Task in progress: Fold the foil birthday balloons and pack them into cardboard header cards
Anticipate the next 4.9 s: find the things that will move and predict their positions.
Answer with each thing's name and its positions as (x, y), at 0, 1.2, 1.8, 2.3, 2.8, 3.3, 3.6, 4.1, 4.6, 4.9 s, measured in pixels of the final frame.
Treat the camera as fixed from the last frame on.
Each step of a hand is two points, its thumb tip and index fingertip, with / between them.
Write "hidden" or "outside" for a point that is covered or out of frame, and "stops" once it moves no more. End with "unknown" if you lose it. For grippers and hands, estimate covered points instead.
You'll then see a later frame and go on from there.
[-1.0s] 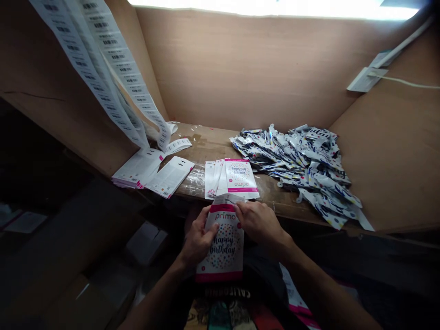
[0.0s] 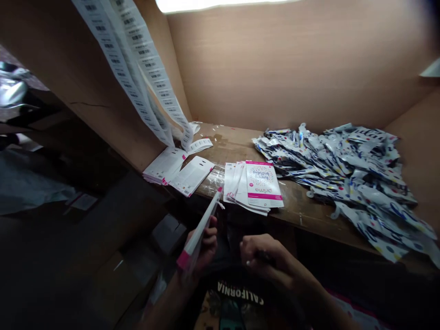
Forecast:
stack of pink and white birthday header cards: (201, 229) (194, 172) stops
stack of pink and white birthday header cards: (263, 183) (262, 182) (285, 192) (265, 199) (263, 192) (273, 189) (272, 190) (287, 174) (329, 173) (327, 192)
small black snips: hidden (285, 195) (323, 210) (283, 189) (281, 191) (289, 190) (293, 190) (333, 192) (402, 197) (376, 202)
left hand: (211, 226)/(214, 222) (229, 177)/(231, 170) (258, 200)/(276, 194) (253, 184)/(243, 176) (260, 188)/(254, 177) (259, 182)/(250, 171) (262, 190)/(257, 177) (247, 161)/(252, 174) (319, 181)/(310, 166) (321, 190)/(315, 178)

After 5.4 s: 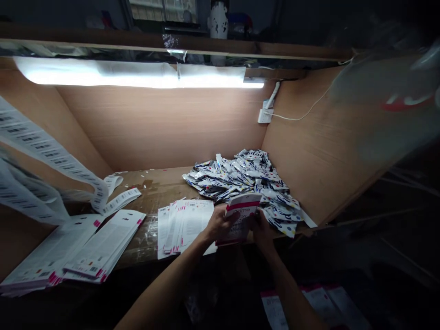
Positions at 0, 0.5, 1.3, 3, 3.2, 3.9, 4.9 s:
stack of pink and white birthday header cards: (239, 219) (204, 277) (197, 315) outside outside hidden (98, 245)
small black snips: (243, 226) (223, 247) (207, 269) (209, 263) (199, 282) hidden (217, 218)
left hand: (239, 213)/(237, 214) (202, 255)/(206, 251) (196, 282)/(198, 271) (162, 303)/(170, 303) (155, 310)/(155, 301) unknown
right hand: (255, 212)/(253, 211) (222, 253)/(216, 242) (209, 272)/(214, 280) (199, 275)/(206, 296) (184, 302)/(199, 305) (192, 299)/(193, 301) (211, 225)/(215, 219)

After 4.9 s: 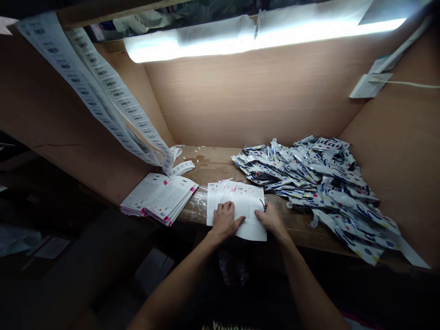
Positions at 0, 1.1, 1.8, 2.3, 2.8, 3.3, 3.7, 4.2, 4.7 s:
stack of pink and white birthday header cards: (250, 212) (276, 228) (265, 249) (275, 214) (250, 217) (312, 203) (313, 214) (301, 201) (299, 203)
small black snips: (264, 205) (303, 237) (345, 249) (302, 233) (268, 221) (284, 218) (297, 215) (320, 211) hidden
left hand: (244, 218)/(235, 205) (260, 217)/(263, 224) (256, 255)/(263, 246) (244, 204)/(237, 193) (248, 210)/(246, 202) (297, 226)/(303, 216) (289, 195)/(282, 182) (286, 198)/(280, 180) (284, 199)/(282, 187)
right hand: (257, 210)/(261, 206) (288, 225)/(289, 223) (314, 245)/(315, 233) (286, 229)/(285, 228) (262, 223)/(263, 218) (297, 213)/(303, 208) (320, 218)/(316, 215) (305, 211)/(303, 202) (294, 213)/(290, 203)

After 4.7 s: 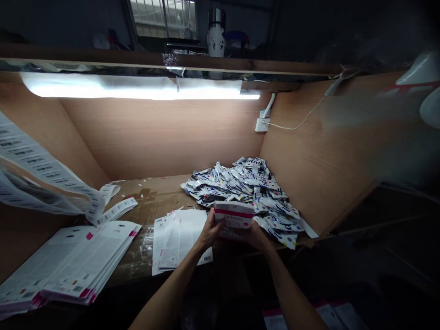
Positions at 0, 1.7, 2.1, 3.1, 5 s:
stack of pink and white birthday header cards: (233, 221) outside outside outside outside
small black snips: hidden outside (165, 299) (176, 302) hidden
left hand: (226, 220)/(224, 209) (135, 322)/(146, 306) (150, 324)/(155, 306) outside/(165, 311) outside
right hand: (237, 230)/(234, 221) outside/(179, 321) (162, 309)/(160, 299) (173, 304)/(175, 313) outside

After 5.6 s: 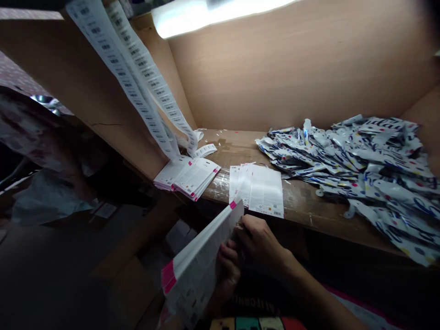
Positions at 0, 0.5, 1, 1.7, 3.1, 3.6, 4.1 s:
stack of pink and white birthday header cards: (201, 261) (148, 199) (167, 171) stops
stack of pink and white birthday header cards: (258, 189) (258, 189) (258, 189) (256, 186) (261, 186) (258, 191) (277, 202)
small black snips: hidden hidden hidden (273, 192) (344, 179) (268, 196) hidden
left hand: (226, 249)/(227, 236) (139, 184)/(134, 175) (187, 164)/(185, 159) (249, 184)/(238, 179) (249, 192)/(250, 195) (251, 181)/(244, 177) (257, 192)/(259, 191)
right hand: (235, 228)/(243, 239) (284, 247)/(281, 241) (271, 243)/(273, 246) (266, 197)/(276, 193) (323, 179)/(318, 168) (269, 197)/(272, 188) unknown

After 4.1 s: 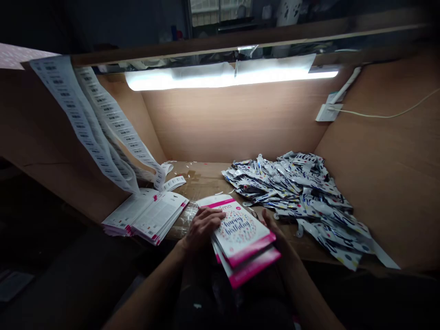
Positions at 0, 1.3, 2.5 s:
stack of pink and white birthday header cards: (237, 237) (217, 221) (217, 275)
small black snips: hidden (255, 227) (233, 246)
left hand: (221, 229)/(223, 227) (218, 214)/(218, 219) (218, 254)/(219, 248)

